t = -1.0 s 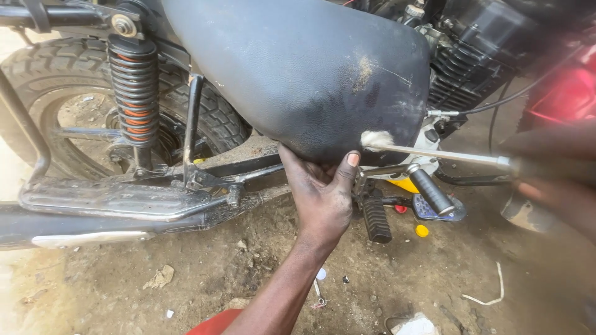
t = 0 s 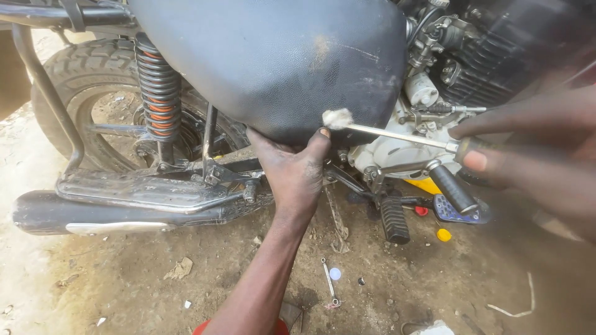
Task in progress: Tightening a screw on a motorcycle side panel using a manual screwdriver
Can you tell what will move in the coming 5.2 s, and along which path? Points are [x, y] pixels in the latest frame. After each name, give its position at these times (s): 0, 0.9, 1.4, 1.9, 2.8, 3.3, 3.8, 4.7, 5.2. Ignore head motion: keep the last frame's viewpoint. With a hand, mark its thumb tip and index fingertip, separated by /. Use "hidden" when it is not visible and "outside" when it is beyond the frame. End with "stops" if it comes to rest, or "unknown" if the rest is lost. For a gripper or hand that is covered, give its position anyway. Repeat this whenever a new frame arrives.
long screwdriver with dark handle: [438, 144] [459, 138] [465, 146] [462, 144] [462, 144] [456, 140] [452, 144] [444, 177] [445, 184]
left hand: [326, 134]/[259, 109] [329, 128]/[279, 102] [338, 128]/[276, 102] [335, 127]/[287, 105] [335, 127]/[287, 103] [335, 127]/[288, 109] [342, 129]/[284, 105] [349, 138]/[297, 111] [349, 140]/[308, 120]
right hand: [462, 154]/[454, 125] [500, 146]/[476, 126] [501, 155]/[472, 142] [498, 150]/[476, 148] [492, 166]/[483, 144] [494, 171]/[492, 136] [486, 158]/[474, 137] [457, 190]/[452, 168] [461, 195]/[452, 178]

